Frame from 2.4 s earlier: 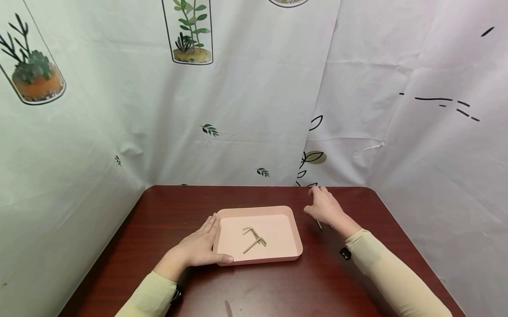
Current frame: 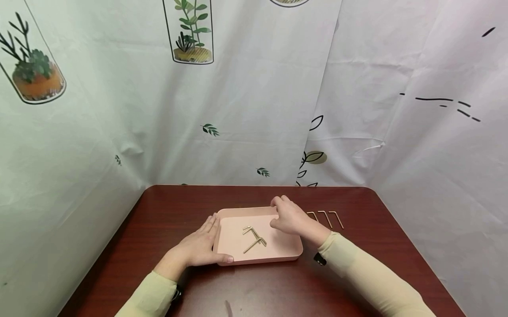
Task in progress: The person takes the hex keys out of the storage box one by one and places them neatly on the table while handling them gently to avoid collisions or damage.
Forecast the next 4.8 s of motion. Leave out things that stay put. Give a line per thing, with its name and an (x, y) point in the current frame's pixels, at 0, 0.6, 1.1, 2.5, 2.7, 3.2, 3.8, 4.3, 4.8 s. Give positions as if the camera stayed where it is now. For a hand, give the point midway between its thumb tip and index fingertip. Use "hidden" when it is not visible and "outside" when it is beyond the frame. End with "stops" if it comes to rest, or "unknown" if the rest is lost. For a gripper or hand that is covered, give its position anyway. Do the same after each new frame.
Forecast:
right hand: (270, 216) (264, 220) (259, 221) (251, 228) (251, 229) (251, 232) (250, 235) stops

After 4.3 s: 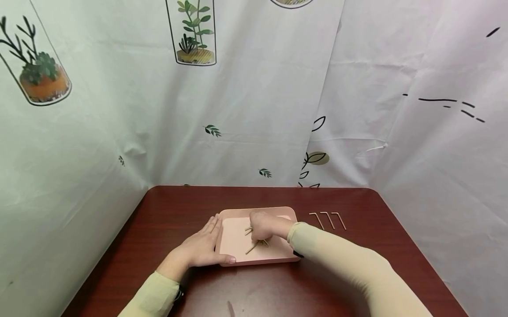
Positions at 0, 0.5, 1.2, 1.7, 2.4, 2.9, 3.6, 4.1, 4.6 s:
brass-colored L-shaped hex key: (256, 233) (256, 233) (255, 233) (256, 231) (257, 230) (260, 228) (263, 224) (268, 223) (273, 222)
right hand: (254, 237) (254, 238) (254, 237) (255, 233) (254, 230) (254, 229) (257, 225) (261, 224) (266, 223)

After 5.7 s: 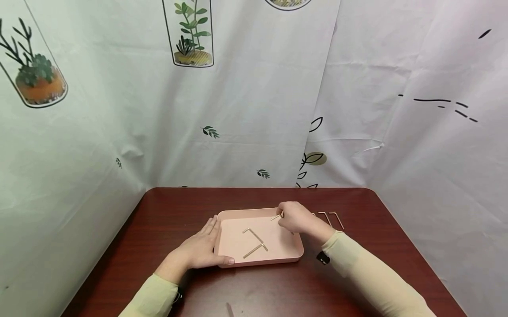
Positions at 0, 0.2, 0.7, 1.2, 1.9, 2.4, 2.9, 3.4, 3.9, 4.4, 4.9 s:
brass-colored L-shaped hex key: (284, 220) (287, 219) (293, 218) (299, 218) (307, 216) (313, 217) (318, 216) (325, 216) (332, 216) (336, 216) (342, 216)
right hand: (278, 221) (281, 220) (288, 218) (294, 219) (304, 217) (308, 216) (315, 215) (322, 215) (330, 215) (333, 214) (339, 214)

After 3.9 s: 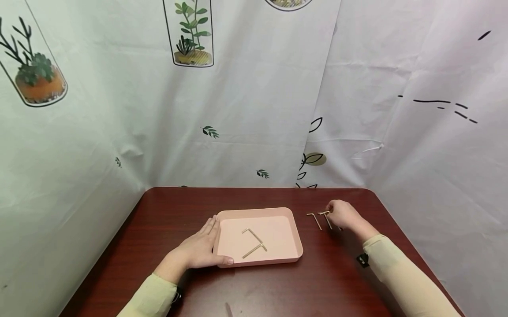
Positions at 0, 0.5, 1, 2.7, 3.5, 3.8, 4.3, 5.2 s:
brass-colored L-shaped hex key: (331, 217) (336, 216) (341, 217) (350, 217) stops
right hand: (329, 216) (332, 215) (338, 215) (348, 216) stops

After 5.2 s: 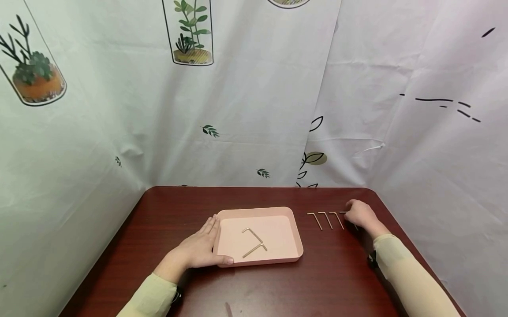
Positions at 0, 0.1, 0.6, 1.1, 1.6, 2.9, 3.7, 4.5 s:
right hand: (348, 213) (348, 212) (341, 208) (331, 206) (322, 203) (298, 207) (288, 211) (283, 214)

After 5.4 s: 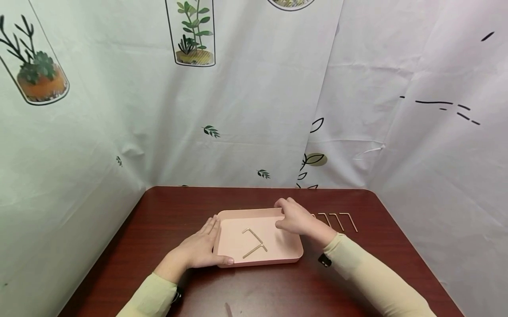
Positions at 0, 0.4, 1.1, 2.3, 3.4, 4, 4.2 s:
right hand: (275, 218) (269, 220) (263, 223) (255, 225) (250, 230) (250, 235) (251, 236)

